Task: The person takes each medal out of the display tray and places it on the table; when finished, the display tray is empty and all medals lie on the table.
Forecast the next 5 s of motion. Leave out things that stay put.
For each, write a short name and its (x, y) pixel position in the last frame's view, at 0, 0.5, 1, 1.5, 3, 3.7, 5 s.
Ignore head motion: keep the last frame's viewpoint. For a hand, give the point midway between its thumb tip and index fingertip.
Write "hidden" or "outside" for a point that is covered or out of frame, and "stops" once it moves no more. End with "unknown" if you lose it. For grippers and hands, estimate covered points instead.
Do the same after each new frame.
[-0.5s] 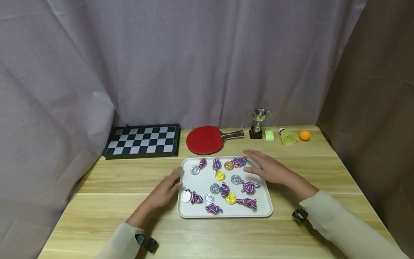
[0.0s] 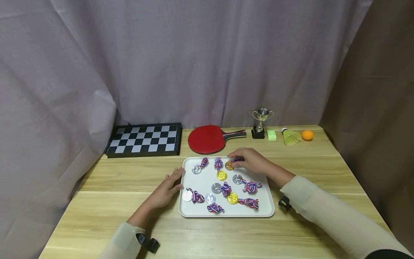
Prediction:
bronze medal with striped ribbon: (231, 165) (230, 165) (231, 165) (235, 163) (268, 156) stops
right hand: (236, 160) (234, 164) (236, 163) (241, 159) (274, 153) (274, 150) (242, 177)

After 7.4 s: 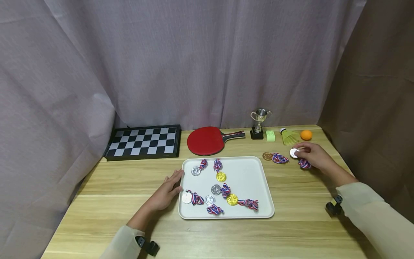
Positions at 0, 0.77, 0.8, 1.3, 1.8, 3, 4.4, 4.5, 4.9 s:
gold medal with striped ribbon: (234, 200) (234, 200) (234, 200) (234, 200) (234, 200) (234, 200) (243, 192) (247, 188) (270, 173)
right hand: (299, 151) (297, 152) (297, 152) (298, 149) (280, 156) (238, 196) (248, 188) (252, 184) (274, 169)

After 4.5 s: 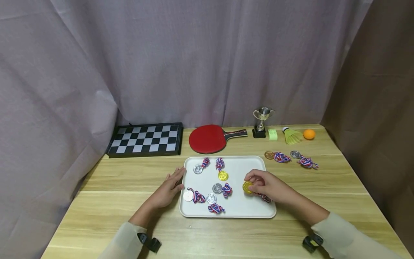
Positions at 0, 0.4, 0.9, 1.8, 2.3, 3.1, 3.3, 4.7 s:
gold medal with striped ribbon: (248, 187) (272, 172) stops
gold medal with striped ribbon: (223, 175) (223, 175) (223, 175) (223, 175) (223, 175) (223, 175) (223, 176) (244, 171)
right hand: (253, 183) (276, 168) (281, 168) (279, 167) (262, 167) (228, 174) (228, 175) (249, 168)

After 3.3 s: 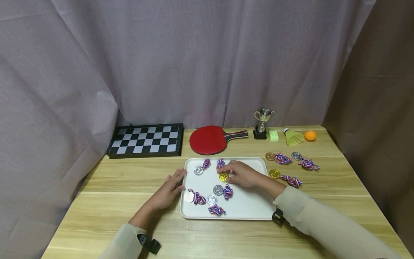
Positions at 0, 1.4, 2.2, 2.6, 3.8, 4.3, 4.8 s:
gold medal with striped ribbon: (224, 177) (245, 172) (302, 174) (309, 182) hidden (311, 183) (311, 183)
right hand: (229, 176) (250, 169) (305, 168) (310, 177) (294, 176) (248, 181) (224, 186)

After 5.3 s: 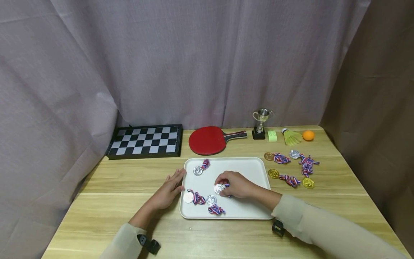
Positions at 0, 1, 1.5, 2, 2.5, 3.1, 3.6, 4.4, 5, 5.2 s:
silver medal with striped ribbon: (219, 189) (242, 183) (280, 193) (280, 198) stops
right hand: (225, 189) (247, 179) (283, 188) (284, 194) (286, 192) (264, 179) (226, 169) (204, 169) (208, 168) (211, 169)

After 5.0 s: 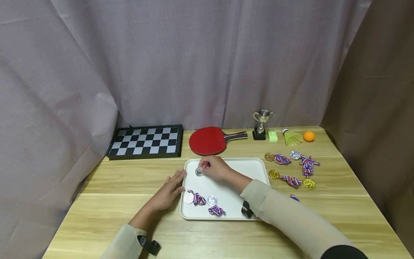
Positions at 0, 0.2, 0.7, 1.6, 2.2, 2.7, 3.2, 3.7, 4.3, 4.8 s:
silver medal with striped ribbon: (200, 172) (203, 173) (225, 175) (310, 196) (311, 201) stops
right hand: (208, 169) (211, 170) (233, 174) (316, 193) (316, 196) (316, 192) (285, 189) (249, 193) (219, 195) (219, 200)

